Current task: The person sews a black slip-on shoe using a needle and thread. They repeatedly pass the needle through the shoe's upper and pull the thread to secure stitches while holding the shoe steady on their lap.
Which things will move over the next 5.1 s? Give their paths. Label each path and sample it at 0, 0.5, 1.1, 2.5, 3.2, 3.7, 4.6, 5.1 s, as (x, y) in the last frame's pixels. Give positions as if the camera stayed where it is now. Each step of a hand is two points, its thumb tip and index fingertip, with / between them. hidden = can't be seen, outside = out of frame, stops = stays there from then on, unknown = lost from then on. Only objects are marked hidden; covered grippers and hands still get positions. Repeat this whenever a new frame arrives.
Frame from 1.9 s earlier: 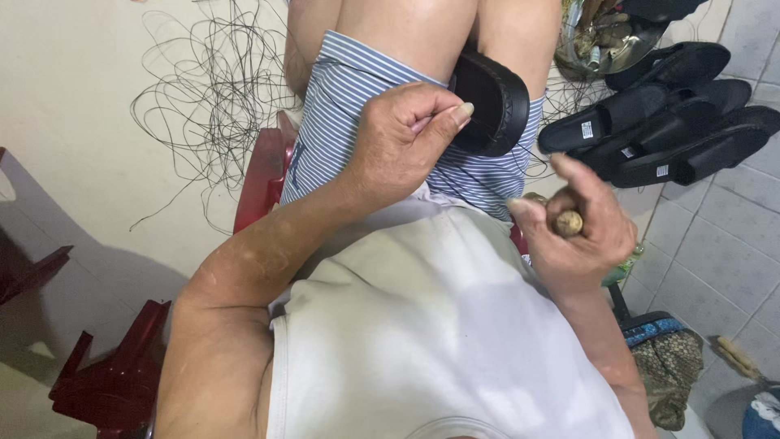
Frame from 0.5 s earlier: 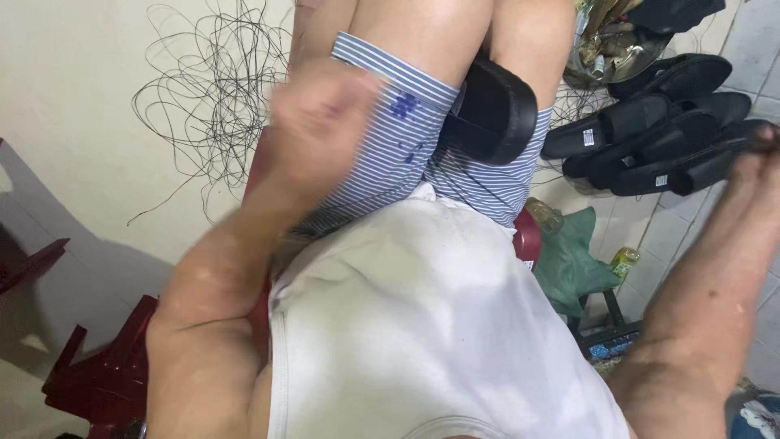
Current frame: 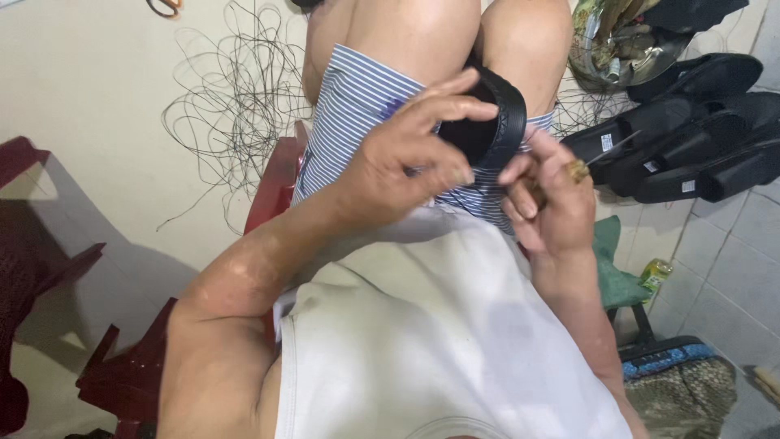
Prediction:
wooden-handled sewing awl: (578, 171) (601, 144) (559, 172) (560, 148) (541, 150) (540, 151) (545, 176) (561, 217)
black sewing thread: (518, 159) (526, 151) (353, 91) (355, 111) (483, 143) (489, 131) (508, 150) (487, 142)
left hand: (459, 167)/(466, 171) (491, 70)/(481, 106) (258, 43)/(244, 68) (510, 172)/(514, 80) (473, 159)/(478, 159) (478, 125)/(484, 124) (497, 150)/(494, 149) (463, 140)/(469, 137)
right hand: (551, 167)/(531, 131) (563, 154)/(555, 180) (549, 168)/(555, 149) (562, 130)/(545, 154) (532, 151)/(547, 149) (533, 149)/(539, 146) (538, 182)/(549, 172) (515, 190)/(542, 167)

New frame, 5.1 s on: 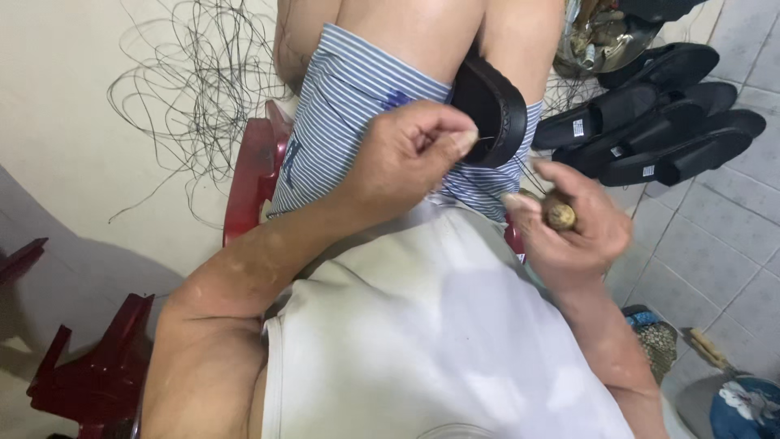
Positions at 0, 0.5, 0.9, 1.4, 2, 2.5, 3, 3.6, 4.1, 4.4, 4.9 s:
black slip-on shoe: (490, 110) (490, 110) (490, 110) (490, 110) (490, 110) (490, 110) (490, 110) (501, 114) (485, 156) (473, 169) (473, 169)
wooden-handled sewing awl: (559, 216) (609, 212) (603, 200) (603, 157) (763, 85) (704, 144) (626, 142) (577, 163) (569, 258) (582, 265) (503, 242)
black sewing thread: (487, 139) (487, 128) (509, 151) (493, 148) (505, 127) (532, 127) (540, 133) (542, 123) (509, 210) (504, 237) (470, 239)
left hand: (471, 139)/(475, 135) (474, 106)/(467, 131) (490, 119)/(487, 135) (479, 147)/(463, 157) (468, 130)/(461, 148) (399, 116)/(389, 46) (469, 78)/(476, 106) (501, 127)/(498, 156) (480, 195)/(486, 199) (447, 227)/(436, 231) (438, 207)/(431, 173)
right hand: (515, 188)/(542, 166) (552, 186)/(574, 165) (542, 197)/(543, 206) (526, 164)/(511, 142) (699, 62)/(707, 75) (658, 124)/(656, 129) (595, 141)/(568, 152) (528, 139)/(524, 159) (534, 218)/(519, 227) (544, 246)/(542, 235) (499, 241)/(504, 239)

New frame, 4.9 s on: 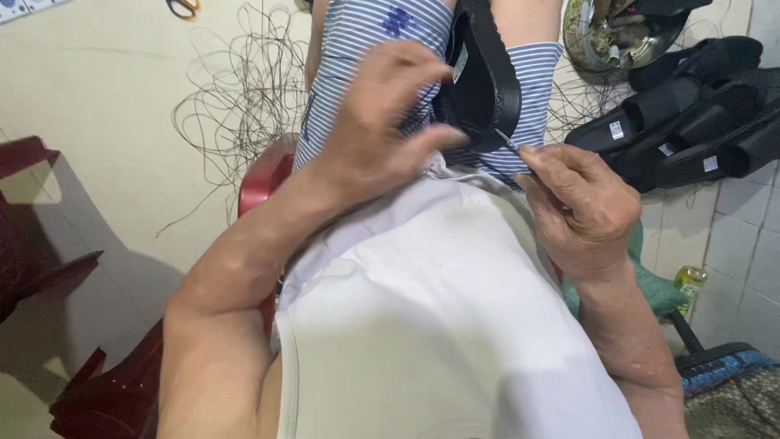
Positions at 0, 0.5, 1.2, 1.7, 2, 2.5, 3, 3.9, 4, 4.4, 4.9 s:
wooden-handled sewing awl: (531, 163) (561, 153) (536, 145) (538, 156) (553, 225) (566, 172) (563, 193) (603, 169) (606, 138) (641, 118) (620, 128)
black sewing thread: (494, 166) (494, 166) (475, 136) (491, 129) (513, 163) (504, 147) (494, 138) (530, 144) (513, 146) (509, 139) (485, 134)
left hand: (453, 124)/(437, 63) (508, 142)/(498, 94) (482, 143)/(469, 142) (488, 131)/(486, 132) (495, 125)/(501, 109) (479, 123)/(486, 129) (465, 96)/(462, 116) (476, 136)/(465, 137) (475, 143)/(461, 155) (475, 139)/(472, 139) (299, 31)/outside
right hand: (527, 168)/(531, 153) (558, 152)/(542, 150) (525, 142)/(532, 137) (526, 149)/(530, 140) (535, 210)/(540, 198) (516, 147)/(517, 153) (514, 163)/(535, 144) (552, 176)/(544, 168) (556, 159)/(534, 144) (572, 111)/(574, 118) (770, 113)/(767, 122)

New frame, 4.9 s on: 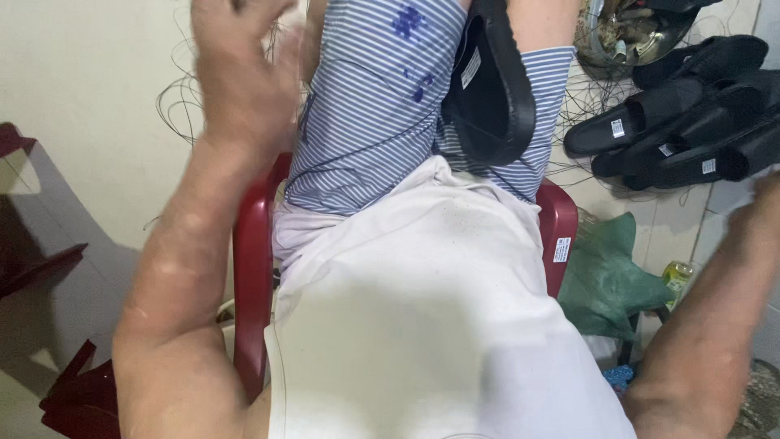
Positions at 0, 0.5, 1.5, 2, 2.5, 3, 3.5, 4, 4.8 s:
wooden-handled sewing awl: (635, 148) (613, 157) (543, 172) (570, 167) (531, 152) (538, 158) (544, 185) (557, 207) (573, 197)
black sewing thread: (487, 137) (519, 154) (406, 129) (358, 115) (358, 115) (482, 138) (508, 152) (504, 165) (517, 162)
left hand: (295, 30)/outside (459, 56)/(477, 85) (361, 73)/(352, 40) (507, 162)/(502, 113) (495, 162)/(487, 114) (465, 124)/(493, 116) (493, 147)/(491, 144) (479, 141)/(483, 141) (480, 139)/(470, 150)
right hand: (776, 123)/(772, 131) (592, 158)/(576, 176) (539, 171)/(537, 156) (559, 171)/(552, 160) (512, 150)/(508, 147) (532, 154)/(535, 149) (544, 190)/(543, 178) (520, 176)/(521, 169) (524, 175)/(526, 173)

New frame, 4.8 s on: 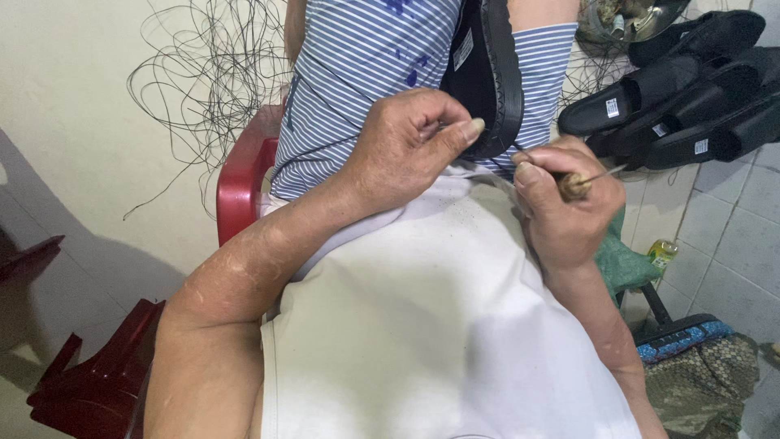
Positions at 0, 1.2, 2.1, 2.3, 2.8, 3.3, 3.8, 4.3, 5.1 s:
black slip-on shoe: (485, 76) (485, 76) (485, 76) (485, 76) (487, 82) (483, 80) (467, 101) (467, 101) (474, 103)
wooden-handled sewing awl: (574, 185) (685, 100) (567, 159) (601, 147) (565, 144) (548, 175) (599, 179) (509, 188) (534, 173)
black sewing thread: (517, 149) (525, 137) (503, 160) (534, 147) (543, 110) (536, 149) (390, 143) (318, 168) (318, 168)
left hand: (479, 126)/(467, 137) (480, 151)/(477, 121) (468, 172)/(465, 170) (440, 66)/(458, 90) (483, 70)/(470, 107) (489, 120)/(478, 151) (317, 92)/(316, 113) (463, 186)/(452, 133) (477, 170)/(475, 131)
right hand: (523, 162)/(525, 160) (605, 94)/(619, 93) (533, 156)/(497, 126) (577, 146)/(548, 169) (519, 113)/(512, 138) (498, 150)/(503, 174) (554, 184)/(567, 148) (498, 190)/(502, 174) (531, 163)/(508, 171)

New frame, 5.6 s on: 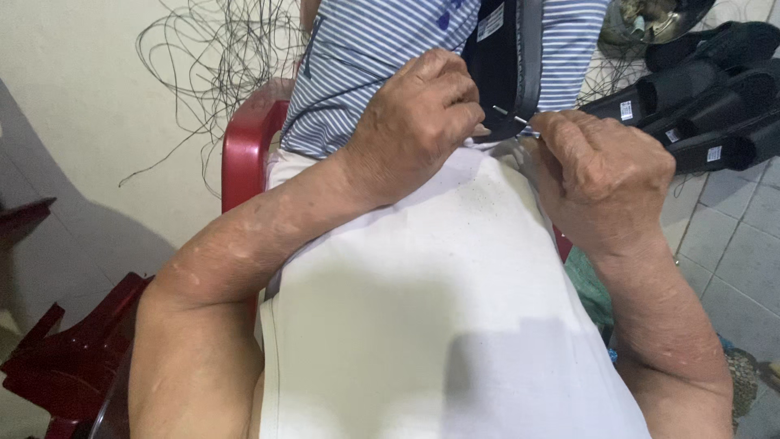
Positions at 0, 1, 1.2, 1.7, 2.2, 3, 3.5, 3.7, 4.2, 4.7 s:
wooden-handled sewing awl: (542, 130) (577, 201) (569, 174) (640, 149) (625, 110) (589, 140) (593, 129) (603, 144) (544, 141) (572, 131)
black sewing thread: (481, 117) (517, 138) (515, 134) (534, 134) (529, 111) (534, 110) (530, 97) (540, 99) (439, 110) (355, 92)
left hand: (490, 120)/(470, 116) (480, 101)/(483, 87) (482, 112)/(480, 123) (480, 128)/(471, 133) (493, 125)/(477, 140) (486, 138)/(485, 145) (484, 105)/(498, 110) (495, 125)/(482, 130) (425, 98)/(425, 50) (498, 139)/(500, 86)
right hand: (546, 139)/(540, 125) (522, 190)/(560, 162) (532, 142)/(533, 138) (588, 172)/(568, 151) (557, 109)/(565, 101) (554, 132)/(520, 106) (541, 129)/(543, 150) (561, 131)/(548, 132) (535, 148)/(537, 130) (564, 127)/(551, 133)

